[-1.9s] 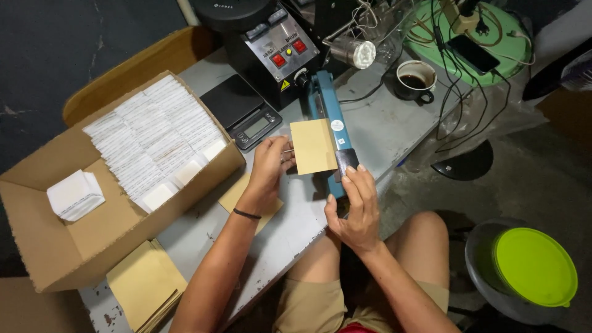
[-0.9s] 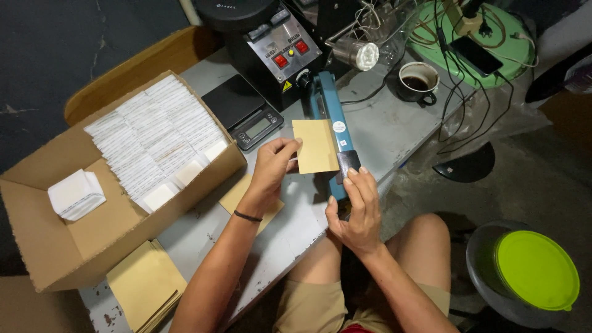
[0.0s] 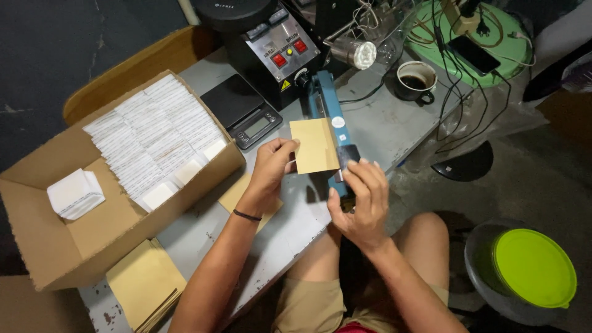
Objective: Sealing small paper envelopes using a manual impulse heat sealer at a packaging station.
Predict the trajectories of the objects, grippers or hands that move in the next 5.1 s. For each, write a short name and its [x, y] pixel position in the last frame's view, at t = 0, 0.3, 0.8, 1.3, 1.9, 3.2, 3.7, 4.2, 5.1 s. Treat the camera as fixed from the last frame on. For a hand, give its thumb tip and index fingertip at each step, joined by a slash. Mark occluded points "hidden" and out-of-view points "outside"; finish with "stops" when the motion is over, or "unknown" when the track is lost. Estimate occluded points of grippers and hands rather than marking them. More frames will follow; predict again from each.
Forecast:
tan paper envelope: [314, 145] [312, 146] [278, 168] [259, 211] [245, 216] [239, 204] [164, 279] [144, 282] [137, 284]
left hand: [301, 143]/[303, 148] [290, 144]/[291, 148] [259, 170]/[259, 174] [237, 195]/[234, 184] [215, 195]/[217, 197] [163, 216]/[170, 211] [110, 320]/[116, 321] [88, 319]/[99, 326] [78, 331]/[85, 310]
right hand: [331, 188]/[345, 171] [336, 175]/[358, 143] [285, 196]/[311, 155] [255, 190]/[250, 193] [253, 199]/[251, 203] [244, 216]/[246, 219] [167, 287]/[174, 267] [141, 287]/[151, 274] [128, 298]/[123, 262]

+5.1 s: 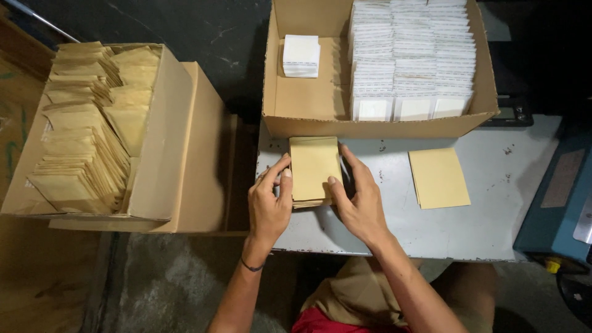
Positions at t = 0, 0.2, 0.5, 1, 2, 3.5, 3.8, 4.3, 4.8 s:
tan paper envelope: [439, 178] [439, 178] [439, 178] [439, 178] [453, 177] [516, 184] [522, 178] [545, 180] [589, 185]
left hand: [285, 173]/[291, 160] [291, 173]/[290, 158] [293, 174]/[290, 159] [319, 171]/[318, 161] [433, 182]/[435, 152] [492, 160]/[485, 139] [505, 157]/[497, 162] [518, 154]/[507, 166] [551, 157]/[542, 171]
right hand: [332, 180]/[344, 148] [329, 182]/[337, 155] [327, 182]/[338, 156] [382, 180]/[383, 170] [445, 187]/[478, 171] [546, 195]/[544, 199] [550, 202]/[536, 205] [578, 216]/[558, 227] outside

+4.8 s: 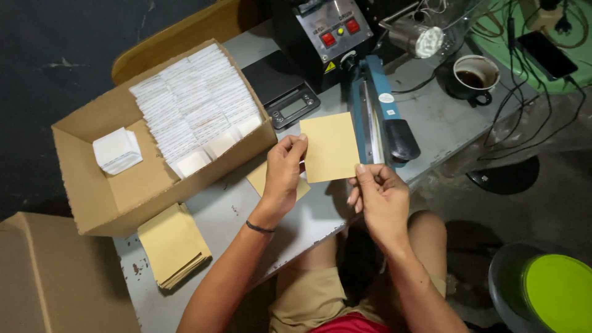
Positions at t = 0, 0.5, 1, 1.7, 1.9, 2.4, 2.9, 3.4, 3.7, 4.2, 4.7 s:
blue impulse sealer arm with black handle: [389, 112] [389, 112] [389, 112] [389, 112] [389, 112] [388, 112] [382, 122] [386, 123] stops
tan paper envelope: [329, 147] [345, 135] [354, 133] stops
left hand: [305, 138]/[309, 150] [320, 125]/[324, 135] [328, 120]/[332, 130] [329, 122]/[334, 129] [327, 121]/[332, 130] [327, 121]/[333, 130] [329, 122]/[333, 131] [332, 121]/[336, 131] [330, 120]/[334, 127] [330, 120]/[331, 117] [330, 118]/[326, 111]
right hand: [362, 165]/[356, 176] [377, 172]/[400, 168] [365, 187]/[398, 156] [363, 187]/[397, 155] [367, 183]/[410, 146] [372, 178]/[393, 145] [365, 193]/[383, 170] stops

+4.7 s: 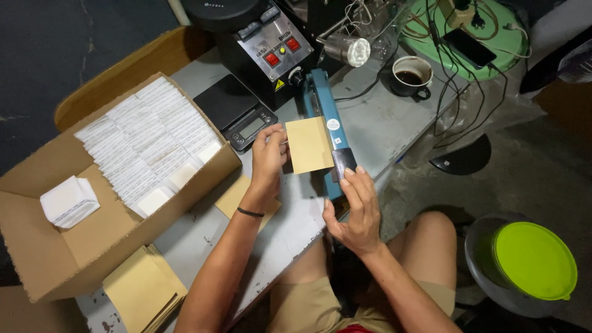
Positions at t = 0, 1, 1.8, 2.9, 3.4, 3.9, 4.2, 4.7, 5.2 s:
blue impulse sealer arm with black handle: [335, 133] [334, 133] [335, 132] [336, 133] [339, 124] stops
tan paper envelope: [309, 144] [310, 144] [309, 144] [310, 145] [298, 157] [253, 189] [228, 218] [215, 214] [208, 213]
left hand: [284, 133]/[281, 127] [285, 135]/[281, 127] [292, 135]/[282, 129] [304, 141]/[302, 142] [288, 154]/[285, 152] [245, 188]/[244, 186] [222, 214]/[222, 211] [196, 233]/[199, 232] [200, 235]/[205, 241]
right hand: [326, 199]/[341, 179] [327, 199]/[342, 180] [327, 198]/[342, 180] [338, 199]/[345, 177] [347, 191]/[351, 158] [282, 237]/[281, 217] [243, 241]/[239, 239] [245, 213]/[251, 218] [213, 240]/[224, 235]

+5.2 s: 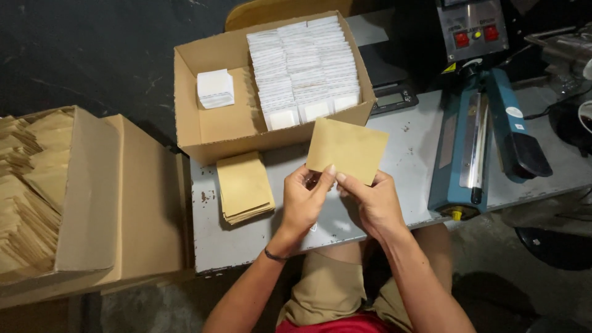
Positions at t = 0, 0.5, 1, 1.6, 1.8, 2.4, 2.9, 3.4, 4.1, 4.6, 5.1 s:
tan paper envelope: [347, 151] [347, 150] [338, 147] [328, 155] [311, 160] [280, 177] [279, 185] [244, 193] [247, 185] stops
left hand: [337, 165]/[335, 172] [329, 167]/[328, 178] [314, 164]/[314, 175] [319, 170]/[316, 179] [312, 167]/[310, 175] [243, 182]/[247, 188] [225, 202]/[231, 195] [212, 199]/[223, 204] [216, 186]/[205, 182] [214, 188]/[205, 174] [218, 186]/[209, 173]
right hand: [336, 176]/[344, 178] [352, 173]/[352, 173] [376, 167]/[370, 174] [332, 175]/[331, 173] [327, 170]/[327, 171] [291, 164]/[291, 170] [278, 181]/[281, 191] [248, 188]/[252, 181] [250, 184]/[255, 179] [244, 189]/[252, 162] [253, 189]/[257, 168]

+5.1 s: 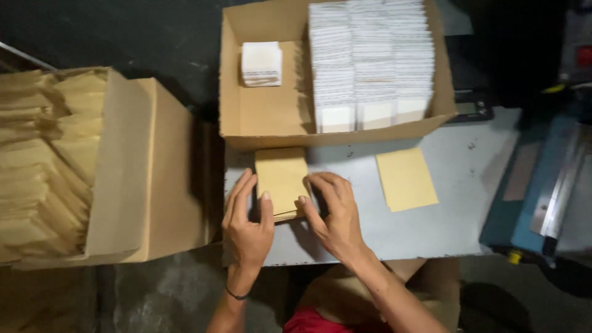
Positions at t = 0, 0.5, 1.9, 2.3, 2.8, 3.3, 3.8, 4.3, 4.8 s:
tan paper envelope: [407, 179] [404, 177] [417, 185] [428, 177] [458, 176] [440, 174] [435, 178] [427, 169] [419, 171]
left hand: [263, 193]/[256, 177] [385, 194]/[387, 178] [411, 170]/[409, 168] [414, 167]/[415, 166] [426, 157]/[427, 146] [433, 169]/[424, 174] [436, 171]/[422, 162] [432, 172]/[426, 168] [416, 171]/[412, 168]
right hand: [300, 199]/[307, 177] [403, 186]/[419, 177] [462, 188]/[461, 184] [422, 200]/[439, 198] [504, 200]/[501, 197] [492, 196]/[486, 204] [471, 200]/[474, 201] [449, 182]/[476, 164] [455, 182]/[478, 165]

